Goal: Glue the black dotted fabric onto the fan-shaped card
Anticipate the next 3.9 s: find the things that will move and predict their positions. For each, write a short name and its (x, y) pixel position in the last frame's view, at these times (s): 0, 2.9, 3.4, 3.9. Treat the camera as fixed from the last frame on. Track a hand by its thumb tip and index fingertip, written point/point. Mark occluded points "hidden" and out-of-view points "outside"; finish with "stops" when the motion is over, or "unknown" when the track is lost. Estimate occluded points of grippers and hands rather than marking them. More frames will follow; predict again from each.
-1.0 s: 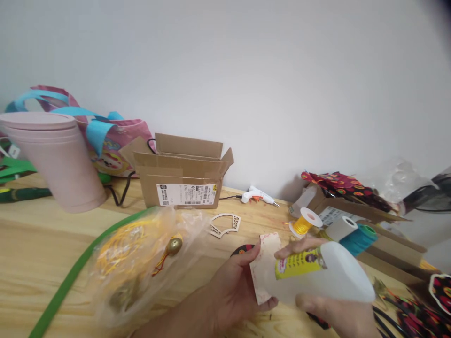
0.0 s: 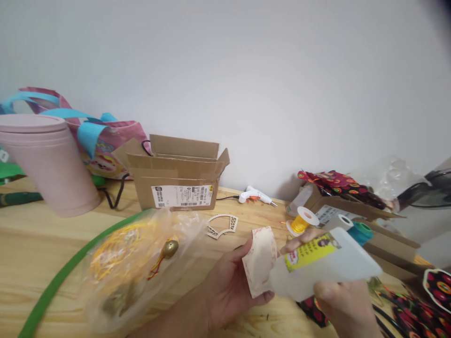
clear glue bottle with yellow label: (321, 265) (310, 220) (325, 210) (296, 228)
right hand: (308, 282)/(298, 245) (323, 209)/(314, 209) (333, 211)/(329, 197) (316, 223)/(315, 218)

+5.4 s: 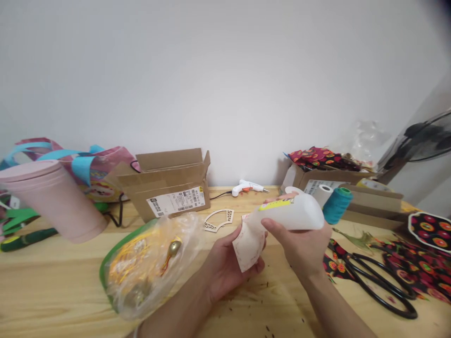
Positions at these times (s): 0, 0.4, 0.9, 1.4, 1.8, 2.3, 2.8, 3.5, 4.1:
clear glue bottle with yellow label: (290, 214) (291, 213) (293, 211) (289, 214) (280, 225) (296, 209) (299, 210) (266, 201) (271, 194)
cream fan-shaped card: (249, 243) (249, 246) (250, 247) (248, 244) (245, 245) (249, 245) (252, 248) (228, 220) (216, 215)
left hand: (242, 225)/(256, 224) (244, 226)/(258, 227) (244, 226)/(259, 228) (243, 225)/(256, 226) (243, 224)/(256, 224) (244, 225)/(259, 227) (246, 228)/(261, 230) (220, 212)/(225, 199) (208, 204)/(221, 195)
right hand: (263, 218)/(277, 204) (265, 218)/(279, 209) (266, 218)/(278, 206) (262, 224)/(273, 213) (256, 230)/(269, 215) (268, 215)/(281, 204) (276, 209)/(287, 201) (264, 201)/(261, 201) (254, 214)/(248, 220)

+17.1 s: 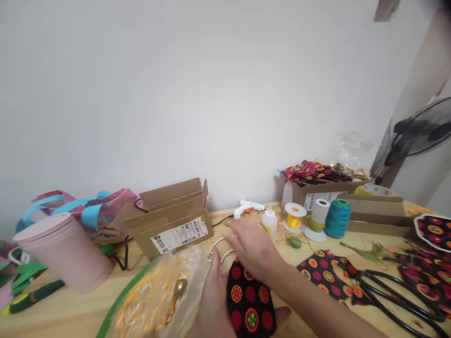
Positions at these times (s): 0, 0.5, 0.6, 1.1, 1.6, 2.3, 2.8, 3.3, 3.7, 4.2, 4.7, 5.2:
black dotted fabric piece: (250, 300) (241, 278) (245, 267) (250, 277) (248, 286) (249, 269) (245, 277) (245, 274) (247, 271) (244, 282) (239, 275) (240, 278)
left hand: (228, 248)/(256, 247) (226, 245)/(255, 256) (239, 267)/(243, 253) (238, 266)/(243, 262) (241, 265)/(245, 272) (242, 275)/(241, 252) (229, 258)/(235, 272) (233, 256)/(229, 278) (221, 250)/(223, 247) (235, 259)/(241, 261) (231, 258)/(236, 259) (238, 267)/(241, 271)
right hand: (226, 234)/(221, 232) (240, 255)/(247, 257) (245, 247)/(249, 249) (246, 255)/(253, 255) (242, 261)/(246, 273) (247, 252)/(244, 256) (244, 257)/(245, 265) (245, 256)/(245, 264) (247, 252)/(246, 260) (246, 265)/(243, 271) (250, 257)/(244, 258) (251, 264)/(249, 274)

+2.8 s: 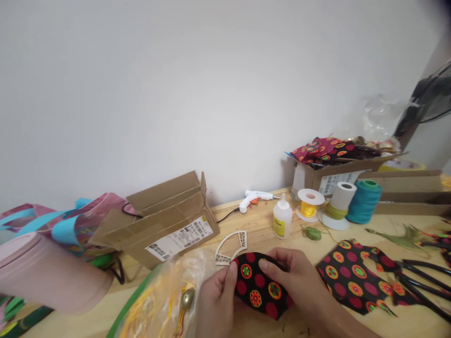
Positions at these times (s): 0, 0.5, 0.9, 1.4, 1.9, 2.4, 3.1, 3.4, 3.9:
black dotted fabric piece: (261, 284) (261, 282) (262, 278) (260, 292) (253, 284) (255, 286) (251, 274) (246, 275) (250, 283)
left hand: (239, 263)/(248, 277) (244, 262)/(241, 287) (229, 255)/(230, 248) (246, 265)/(253, 265) (242, 264)/(247, 262) (251, 274)/(255, 275) (230, 259)/(237, 256) (232, 258)/(233, 252) (242, 261)/(241, 256)
right hand: (257, 261)/(259, 269) (258, 260)/(259, 268) (261, 255)/(260, 263) (260, 270)/(258, 278) (264, 260)/(257, 262) (266, 267)/(264, 279) (285, 228)/(290, 252) (259, 261)/(264, 270) (260, 252)/(277, 277)

